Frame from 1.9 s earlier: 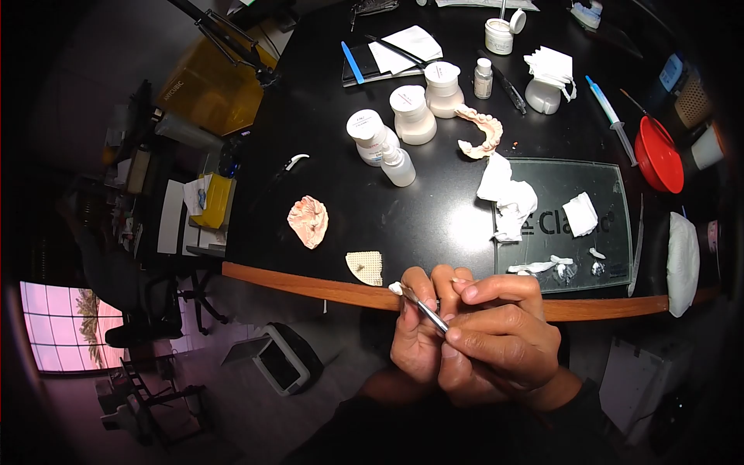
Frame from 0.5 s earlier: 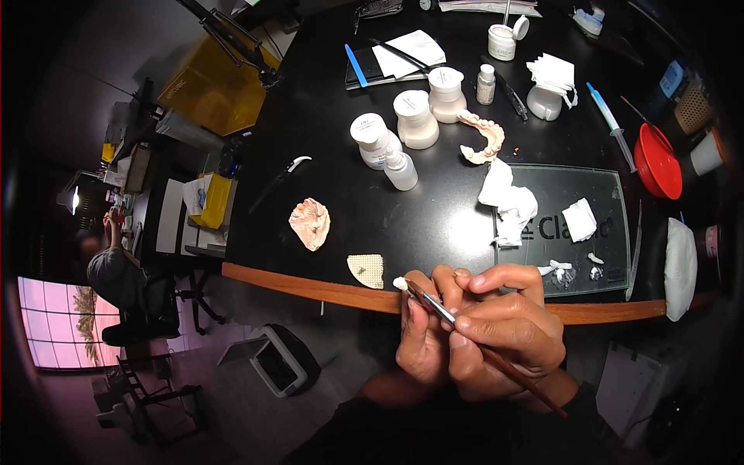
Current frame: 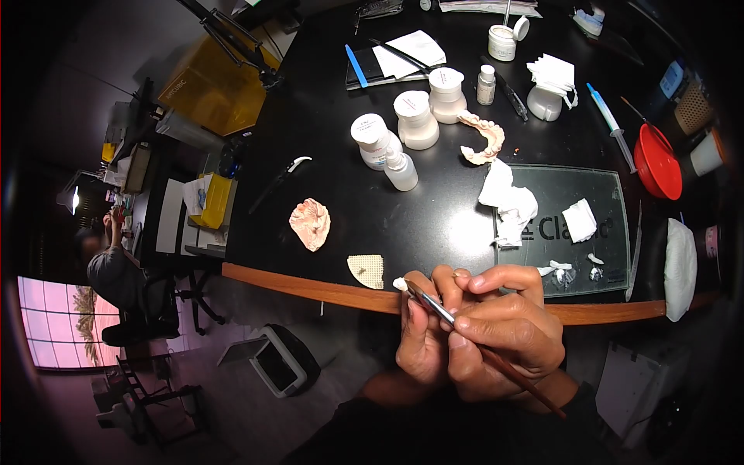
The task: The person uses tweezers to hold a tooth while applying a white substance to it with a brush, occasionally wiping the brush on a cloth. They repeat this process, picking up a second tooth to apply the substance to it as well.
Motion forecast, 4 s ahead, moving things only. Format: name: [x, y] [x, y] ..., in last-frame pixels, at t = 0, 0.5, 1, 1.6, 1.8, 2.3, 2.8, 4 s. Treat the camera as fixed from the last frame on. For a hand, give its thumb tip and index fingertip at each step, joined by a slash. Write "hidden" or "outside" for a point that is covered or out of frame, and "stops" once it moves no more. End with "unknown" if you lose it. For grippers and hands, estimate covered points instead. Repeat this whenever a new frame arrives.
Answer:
wooden-handled brush: [480, 348] [478, 348] [528, 325] [588, 330] [588, 329] [587, 329] [584, 335] [571, 334]
metal tweezers: [421, 303] [420, 303] [445, 303] [483, 305] [482, 299] [485, 297] [494, 323] [478, 323]
small white tooth crown: [400, 282] [399, 282] [420, 268] [497, 269] [494, 264] [496, 264] [496, 300] [469, 305]
left hand: [408, 306]/[429, 302] [408, 305]/[429, 304] [425, 300]/[445, 295] [497, 302]/[498, 288] [493, 298]/[497, 280] [494, 296]/[499, 275] [490, 329]/[506, 299] [475, 335]/[494, 301]
right hand: [449, 328]/[456, 326] [449, 329]/[456, 325] [507, 319]/[516, 308] [576, 318]/[583, 309] [575, 317]/[581, 310] [574, 316]/[580, 308] [570, 319]/[578, 317] [555, 319]/[561, 313]

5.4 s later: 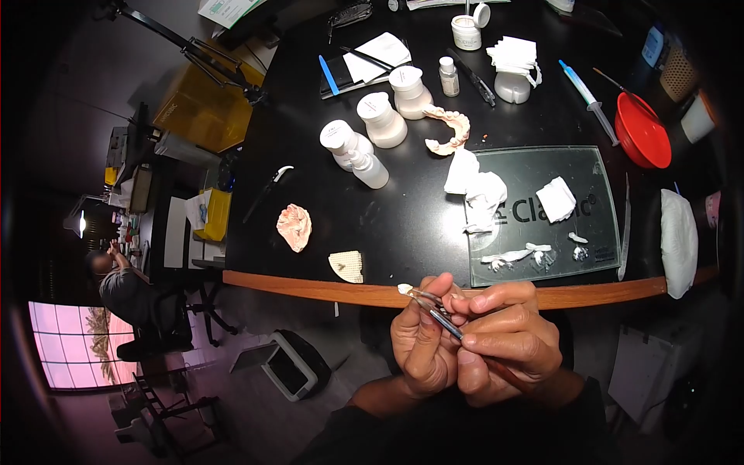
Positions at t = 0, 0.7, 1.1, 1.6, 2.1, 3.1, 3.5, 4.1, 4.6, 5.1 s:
wooden-handled brush: [460, 337] [474, 327] [468, 327] [481, 329] [480, 329] [470, 328] stops
small white tooth crown: [405, 288] [423, 274] [425, 275] [426, 276] stops
left hand: [427, 318]/[444, 274] [420, 310]/[455, 274] stops
right hand: [458, 349]/[466, 341] [462, 345]/[474, 333] [454, 344]/[467, 333] [465, 334]/[478, 329] [465, 332]/[476, 328] [453, 350]/[468, 334] [452, 351]/[468, 334] [452, 355]/[468, 336] [451, 357]/[467, 336] [452, 351]/[466, 337]

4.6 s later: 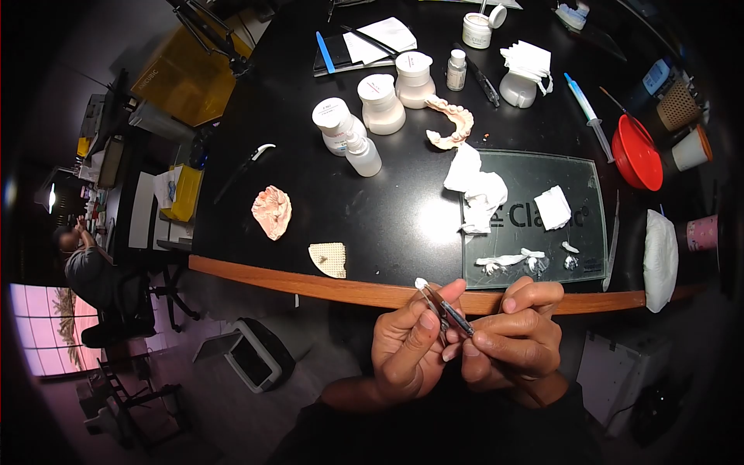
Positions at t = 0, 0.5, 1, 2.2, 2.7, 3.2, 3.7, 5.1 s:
wooden-handled brush: [472, 336] [472, 337] [470, 338] [470, 337] [469, 336] [469, 336] [482, 340] [660, 296]
right hand: [451, 364]/[468, 342] [450, 358]/[468, 343] [451, 360]/[465, 345] [451, 355]/[468, 343] [452, 354]/[466, 342] [451, 355]/[467, 344] [465, 354]/[483, 346] [670, 293]/[663, 282]

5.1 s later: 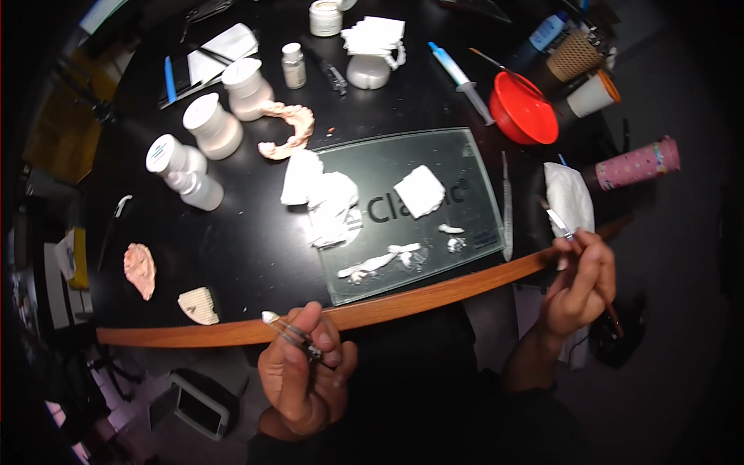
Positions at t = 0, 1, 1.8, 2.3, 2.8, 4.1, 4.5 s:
wooden-handled brush: [579, 253] [432, 329] [404, 351] [347, 362] [345, 362] [423, 351] [464, 248]
right hand: [591, 249]/[578, 238] [405, 317]/[413, 312] [388, 348]/[395, 344] [341, 382]/[344, 369] [338, 380]/[340, 368] [422, 360]/[433, 346] [434, 219]/[430, 205]

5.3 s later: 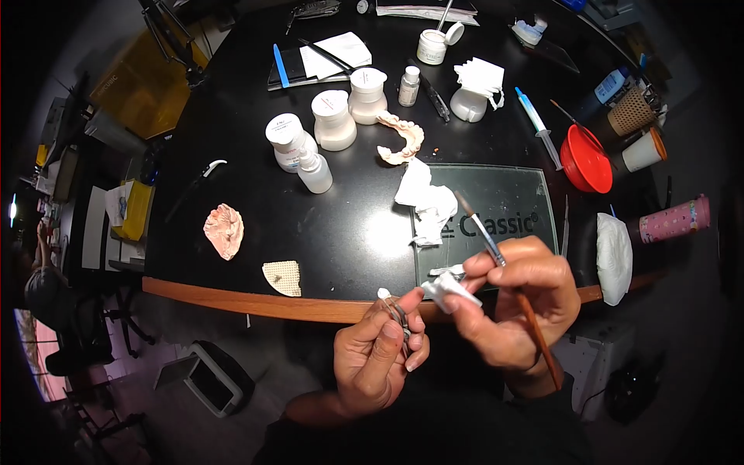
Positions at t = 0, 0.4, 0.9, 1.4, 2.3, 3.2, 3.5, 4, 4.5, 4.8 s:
wooden-handled brush: [515, 288] [487, 291] [480, 291] [528, 282] [440, 342] stops
small folded white tissue: [449, 291] [420, 302] [415, 303] [457, 285] [506, 215] stops
right hand: [454, 300]/[492, 270] [423, 312]/[464, 285] [420, 315]/[454, 283] [462, 296]/[507, 267] [429, 352]/[440, 346] [417, 365]/[430, 348] [417, 365]/[430, 348] [422, 361]/[433, 349] stops

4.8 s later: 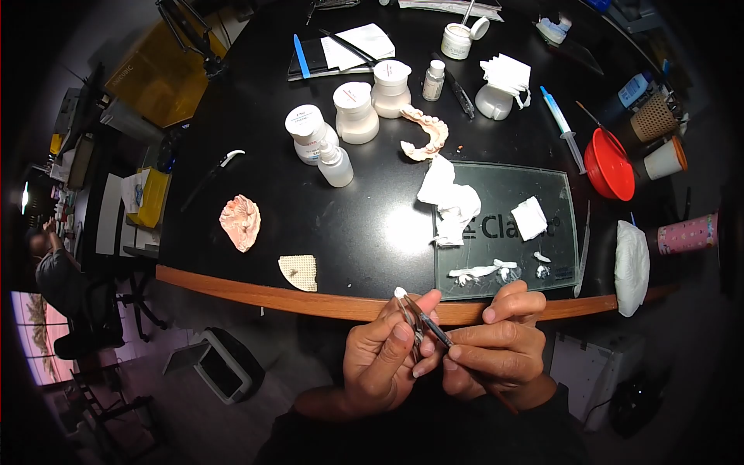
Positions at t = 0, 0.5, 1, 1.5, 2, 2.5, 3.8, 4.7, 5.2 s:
wooden-handled brush: [452, 348] [453, 348] [451, 347] [451, 348] [451, 347] [459, 349] [552, 333] [551, 335] [462, 350]
right hand: [438, 362]/[448, 356] [439, 360]/[449, 354] [438, 361]/[448, 355] [434, 365]/[447, 356] [430, 367]/[445, 354] [450, 356]/[458, 355] [542, 320]/[544, 319] [537, 330]/[541, 325] [451, 359]/[457, 357]

